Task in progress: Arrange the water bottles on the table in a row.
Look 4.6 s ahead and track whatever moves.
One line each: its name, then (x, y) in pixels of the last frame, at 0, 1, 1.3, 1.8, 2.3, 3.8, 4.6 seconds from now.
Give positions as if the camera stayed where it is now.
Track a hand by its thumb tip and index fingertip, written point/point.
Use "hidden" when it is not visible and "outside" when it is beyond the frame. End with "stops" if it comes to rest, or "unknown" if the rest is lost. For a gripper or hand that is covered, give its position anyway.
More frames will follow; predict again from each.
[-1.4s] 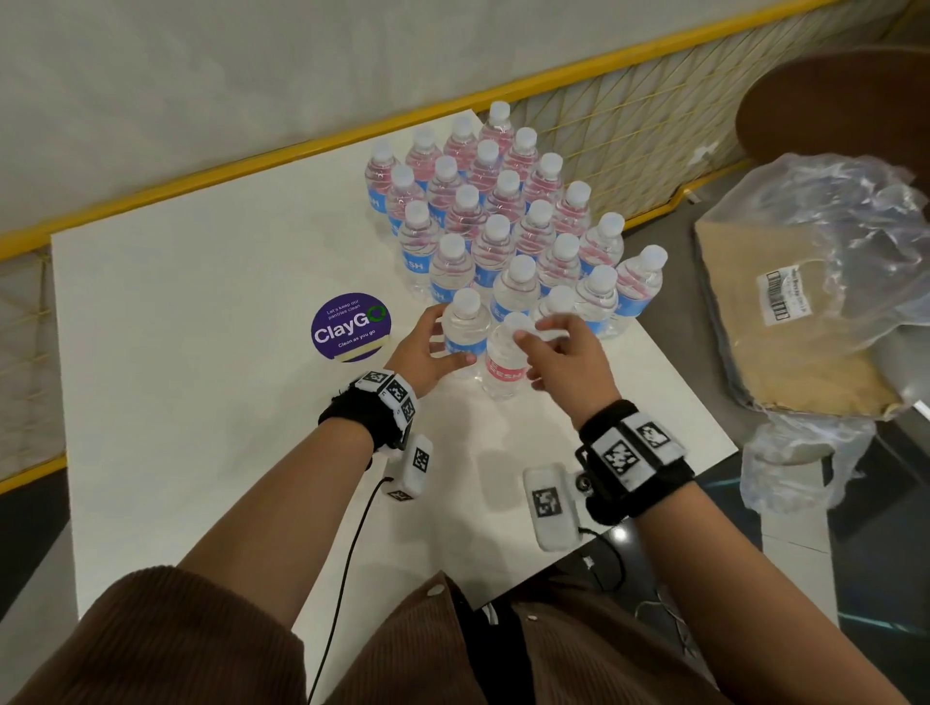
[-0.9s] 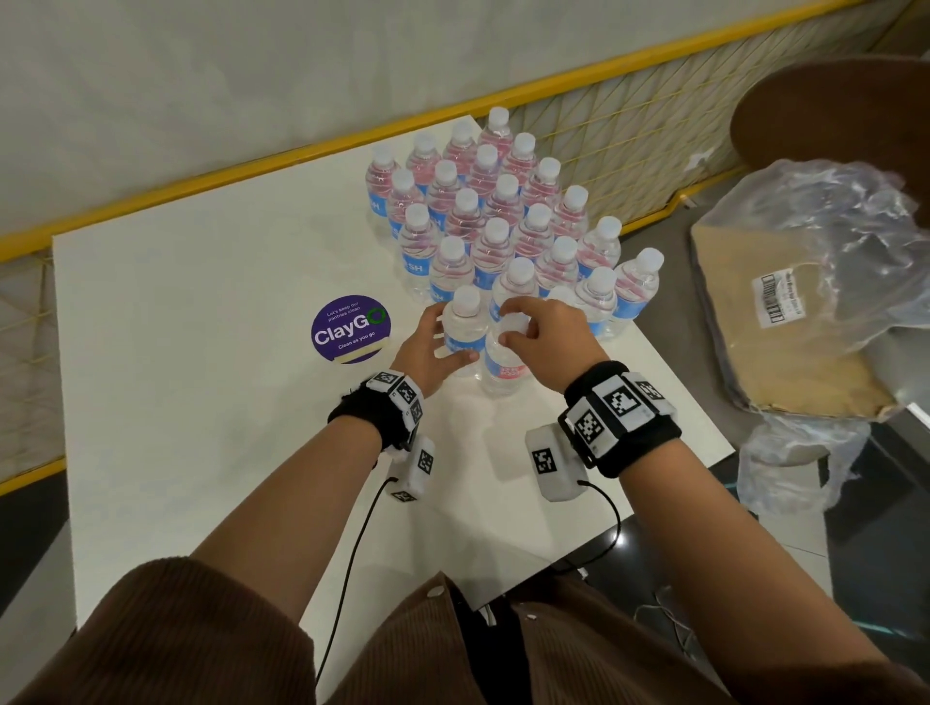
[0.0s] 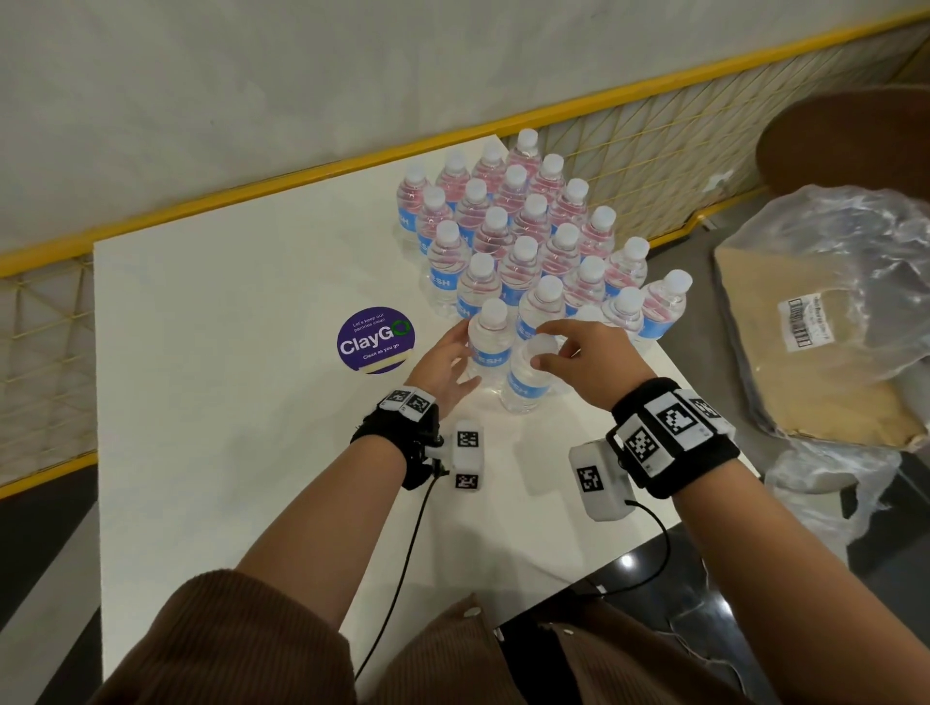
left hand: (478, 355)/(481, 318) (493, 340)/(484, 321) (473, 324)/(458, 322) (426, 271)/(433, 285) (445, 265)/(457, 278) (562, 358)/(552, 329) (516, 320)/(470, 269)
right hand: (533, 353)/(536, 324) (535, 365)/(542, 325) (594, 361)/(598, 364) (709, 271)/(671, 300) (678, 274)/(623, 302) (580, 322)/(581, 299) (663, 309)/(685, 280)

